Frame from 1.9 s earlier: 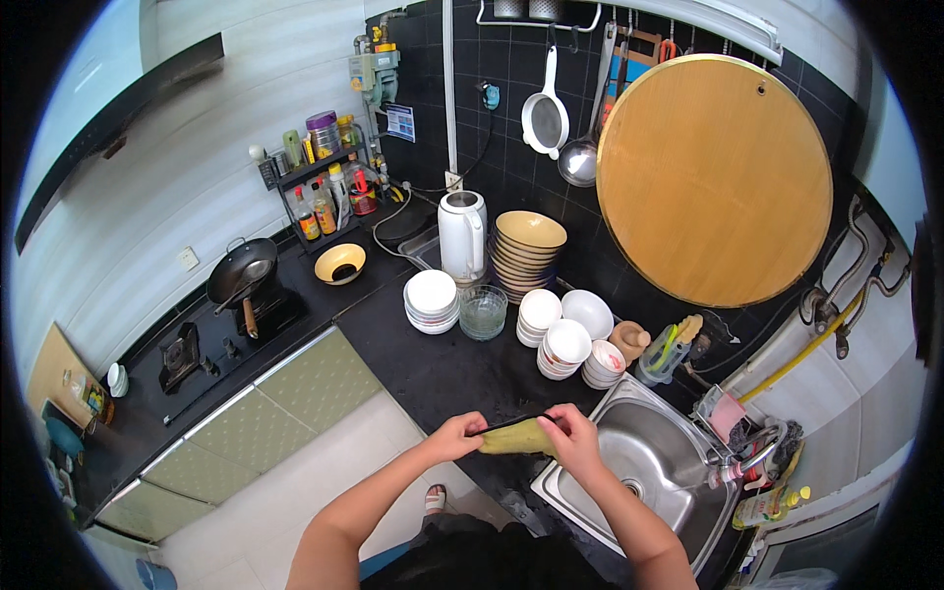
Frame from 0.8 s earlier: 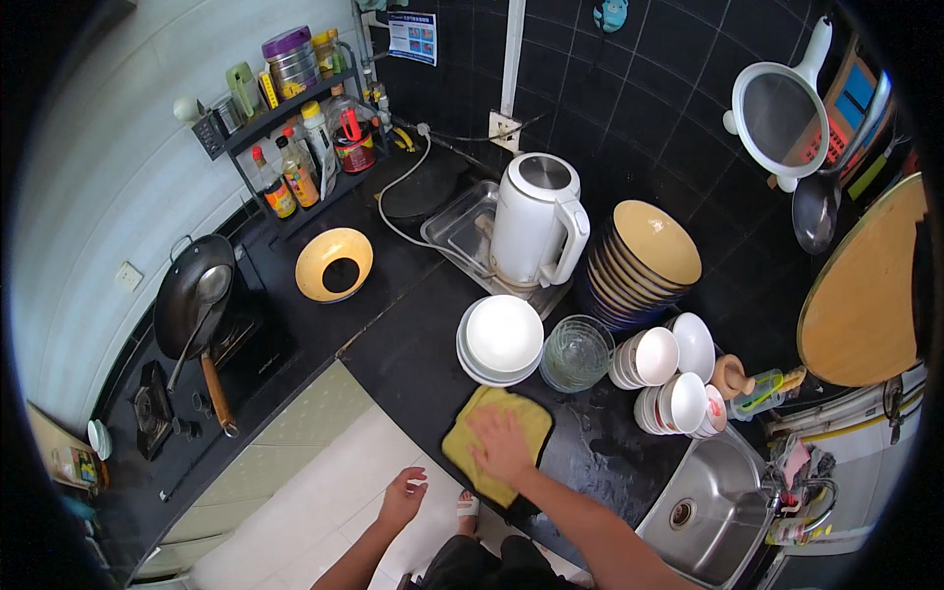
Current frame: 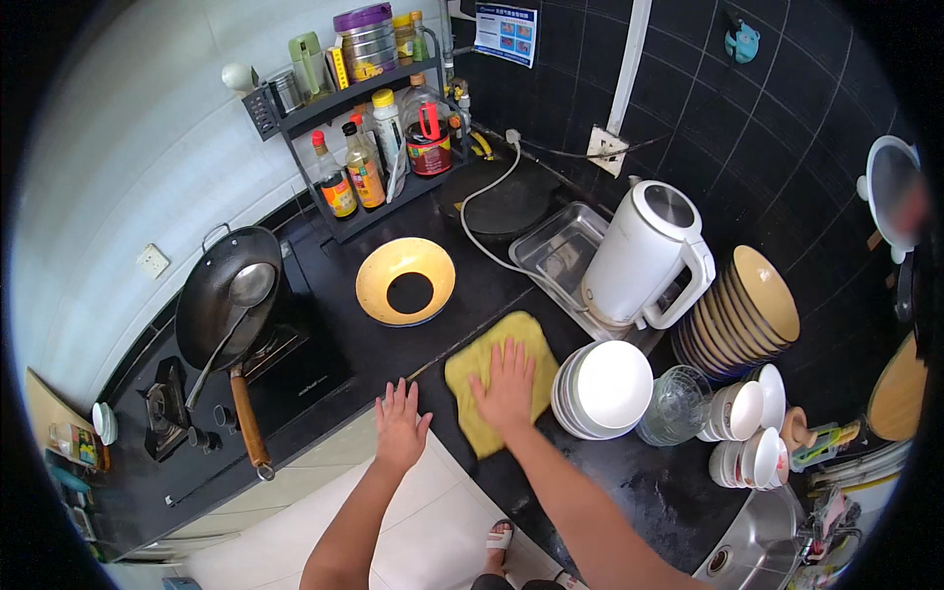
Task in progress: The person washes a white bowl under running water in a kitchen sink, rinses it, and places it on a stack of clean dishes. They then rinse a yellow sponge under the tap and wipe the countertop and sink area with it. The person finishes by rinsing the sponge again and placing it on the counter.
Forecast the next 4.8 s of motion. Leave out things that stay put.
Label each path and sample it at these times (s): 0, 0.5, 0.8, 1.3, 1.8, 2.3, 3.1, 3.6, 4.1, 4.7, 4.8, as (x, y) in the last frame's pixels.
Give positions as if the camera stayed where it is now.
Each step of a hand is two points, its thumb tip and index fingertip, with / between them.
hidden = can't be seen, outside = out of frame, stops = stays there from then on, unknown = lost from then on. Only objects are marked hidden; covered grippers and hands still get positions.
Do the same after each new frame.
yellow and dark gray cloth: (500, 381) (488, 374) (559, 484) (663, 476) (703, 517) (678, 558) (662, 556) (696, 536) outside outside outside
left hand: (427, 419)/(413, 391) (419, 413)/(422, 383) (419, 412)/(415, 380) (404, 407)/(409, 373) (414, 445)/(422, 416) (449, 462)/(457, 433) (524, 507)/(541, 480) (594, 531)/(617, 505) (679, 558)/(703, 537) (715, 575)/(735, 557) (716, 574)/(736, 555)
right hand: (475, 378)/(500, 346) (463, 374)/(478, 345) (536, 487)/(543, 454) (656, 465)/(677, 444) (705, 504)/(726, 490) (680, 543)/(705, 534) (640, 563)/(667, 536) (689, 535)/(719, 519) outside outside outside

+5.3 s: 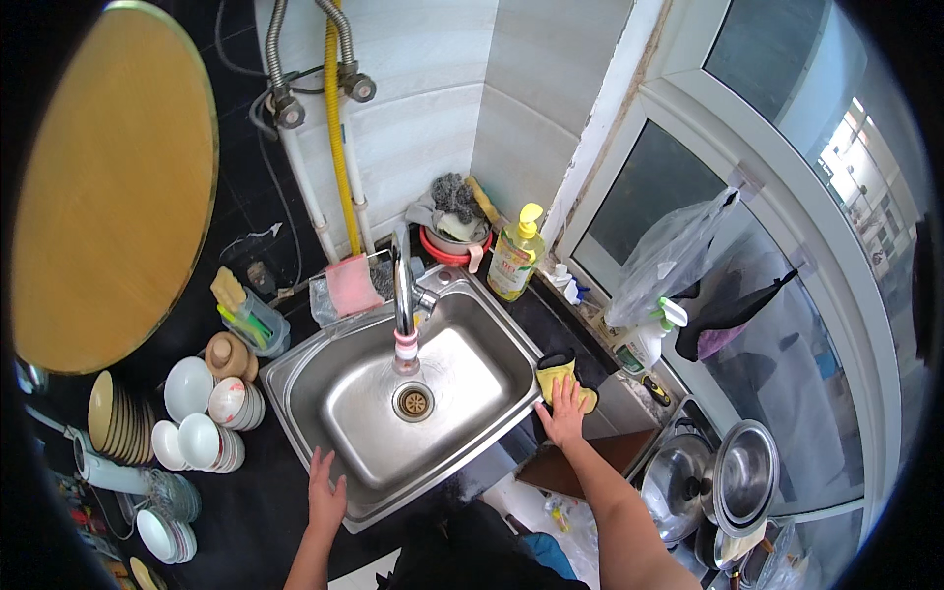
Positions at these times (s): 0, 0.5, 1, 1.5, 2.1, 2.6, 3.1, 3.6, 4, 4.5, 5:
yellow and dark gray cloth: (562, 383) (525, 318) (520, 335) (445, 291) (454, 415) (284, 379) (294, 378) (304, 377) (321, 502) (295, 520) (379, 515)
left hand: (341, 481)/(331, 454) (362, 468)/(351, 442) (366, 464)/(353, 443) (360, 460)/(348, 439) (368, 463)/(356, 446) (330, 499)/(318, 485) (327, 495)/(317, 479) (313, 514)/(307, 501) (303, 542)/(295, 531) (308, 574)/(298, 565) (376, 529)/(349, 509)
right hand: (537, 404)/(557, 377) (512, 334)/(518, 313) (527, 352)/(520, 338) (451, 314)/(436, 298) (458, 400)/(459, 398) (306, 391)/(288, 378) (384, 323)/(385, 318) (323, 391)/(300, 374) (341, 512)/(321, 508) (310, 531)/(292, 529) (418, 511)/(415, 521)

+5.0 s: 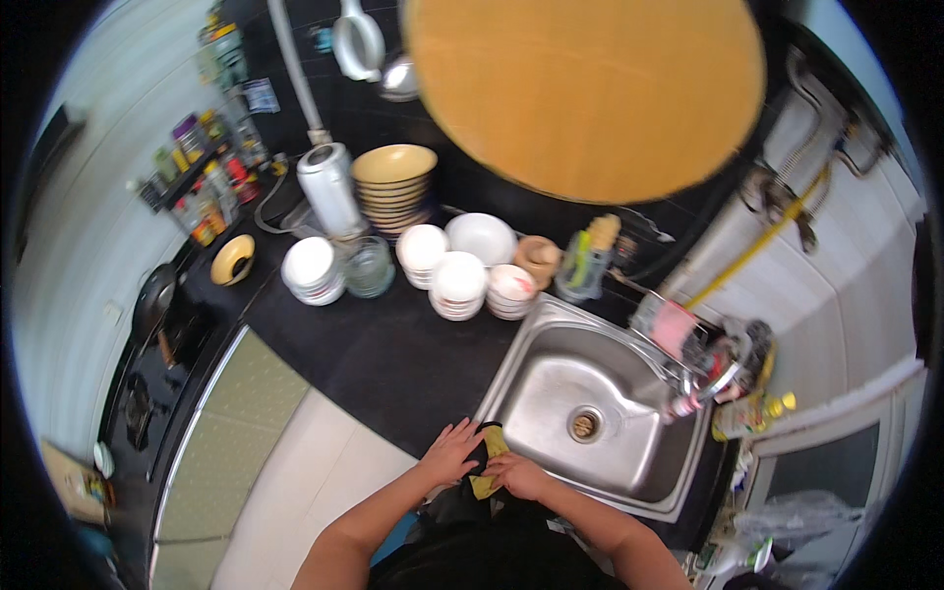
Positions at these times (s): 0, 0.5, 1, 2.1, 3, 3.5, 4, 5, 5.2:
yellow and dark gray cloth: (488, 457) (566, 484) (560, 442) (612, 420) (623, 427) (617, 429) (612, 424) (627, 419) (625, 417)
left hand: (475, 461)/(482, 432) (558, 499)/(570, 474) (564, 442)/(561, 441) (619, 409)/(618, 407) (625, 391)/(605, 397) (634, 411)/(630, 405) (606, 390)/(592, 402) (636, 402)/(633, 402) (634, 406)/(629, 404)
right hand: (508, 484)/(495, 486) (566, 484)/(567, 481) (662, 415)/(648, 413) (641, 405)/(625, 402) (655, 408)/(645, 408) (630, 423)/(633, 401) (650, 402)/(635, 400) (637, 402)/(640, 401) (637, 399)/(633, 402)

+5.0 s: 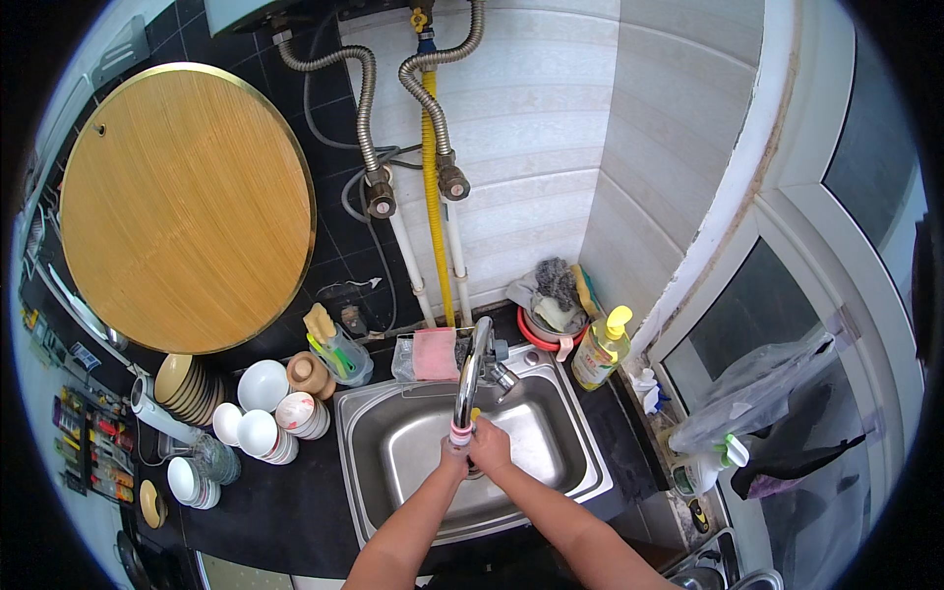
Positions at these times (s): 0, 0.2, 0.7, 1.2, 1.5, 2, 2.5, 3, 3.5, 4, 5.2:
yellow and dark gray cloth: (472, 447) (470, 446) (462, 448) (475, 448) (472, 461) (462, 444) (468, 461) (453, 444) (460, 462) (453, 451) (470, 464)
left hand: (470, 427)/(470, 427) (471, 431)/(467, 432) (430, 430)/(425, 440) (457, 453)/(447, 428) (460, 446)/(458, 431) (447, 429)/(462, 430) (454, 434)/(460, 431) (439, 436)/(453, 433) (434, 446)/(447, 438) (414, 437)/(435, 435) (469, 440)/(464, 439)
right hand: (464, 431)/(471, 424) (465, 426)/(469, 428) (489, 415)/(480, 422) (471, 427)/(468, 422) (478, 439)/(469, 424) (464, 442)/(458, 435) (468, 435)/(465, 429) (467, 458)/(458, 449) (483, 442)/(468, 449) (484, 439)/(474, 423) (462, 430)/(458, 432)

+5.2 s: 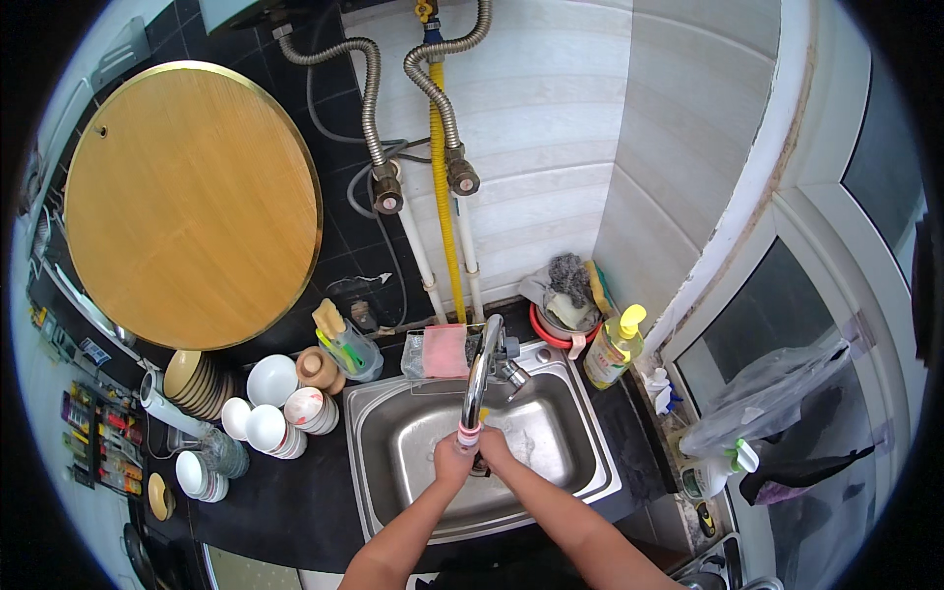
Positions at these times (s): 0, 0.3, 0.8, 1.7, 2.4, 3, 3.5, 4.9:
yellow and dark gray cloth: (478, 462) (498, 442) (459, 444) (472, 454) (464, 462) (479, 458) (483, 442) (474, 481)
left hand: (478, 438)/(472, 437) (470, 432)/(467, 417) (409, 434)/(409, 418) (439, 438)/(459, 433) (431, 435)/(468, 437) (460, 447)/(459, 431) (472, 429)/(496, 442) (496, 491)/(486, 495)
right hand: (471, 427)/(467, 429) (528, 441)/(530, 426) (495, 442)/(491, 429) (507, 435)/(502, 439) (454, 456)/(448, 447) (488, 439)/(481, 437) (483, 442)/(487, 417) (492, 476)/(470, 458)

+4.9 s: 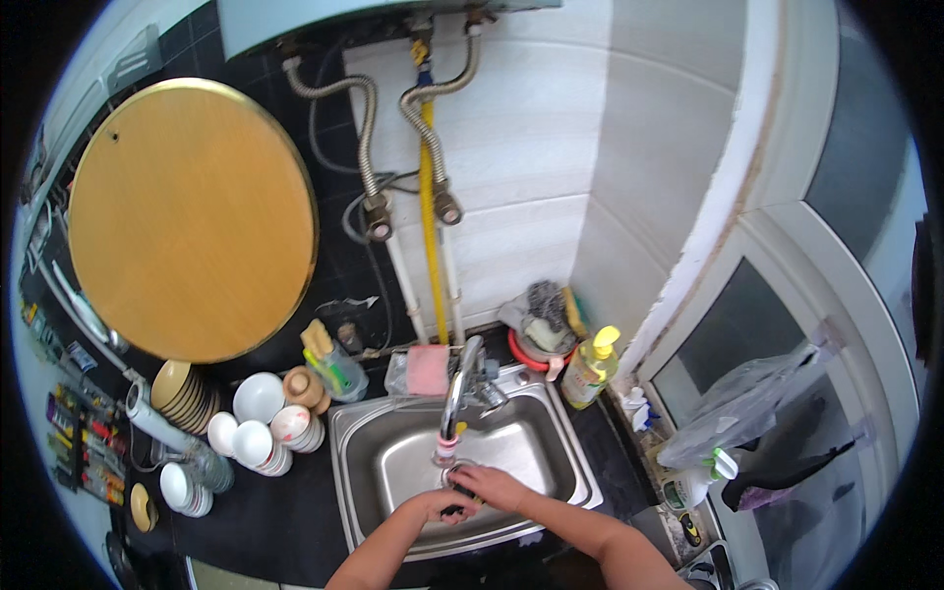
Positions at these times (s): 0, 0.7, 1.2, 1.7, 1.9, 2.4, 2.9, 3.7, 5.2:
yellow and dark gray cloth: (457, 497) (442, 509) (409, 497) (395, 505) (397, 499) hidden hidden hidden (445, 500)
left hand: (479, 507)/(470, 511) (437, 507)/(435, 499) (413, 497)/(416, 507) (405, 524)/(390, 528) (399, 516)/(397, 507) (409, 504)/(413, 500) (399, 494)/(399, 504) (422, 495)/(413, 492) (436, 507)/(436, 492)
right hand: (475, 493)/(453, 475) (436, 519)/(450, 518) (423, 521)/(402, 491) (403, 501)/(402, 494) (400, 499)/(408, 495) (415, 507)/(411, 504) (415, 522)/(384, 495) (418, 496)/(424, 493) (451, 501)/(458, 490)

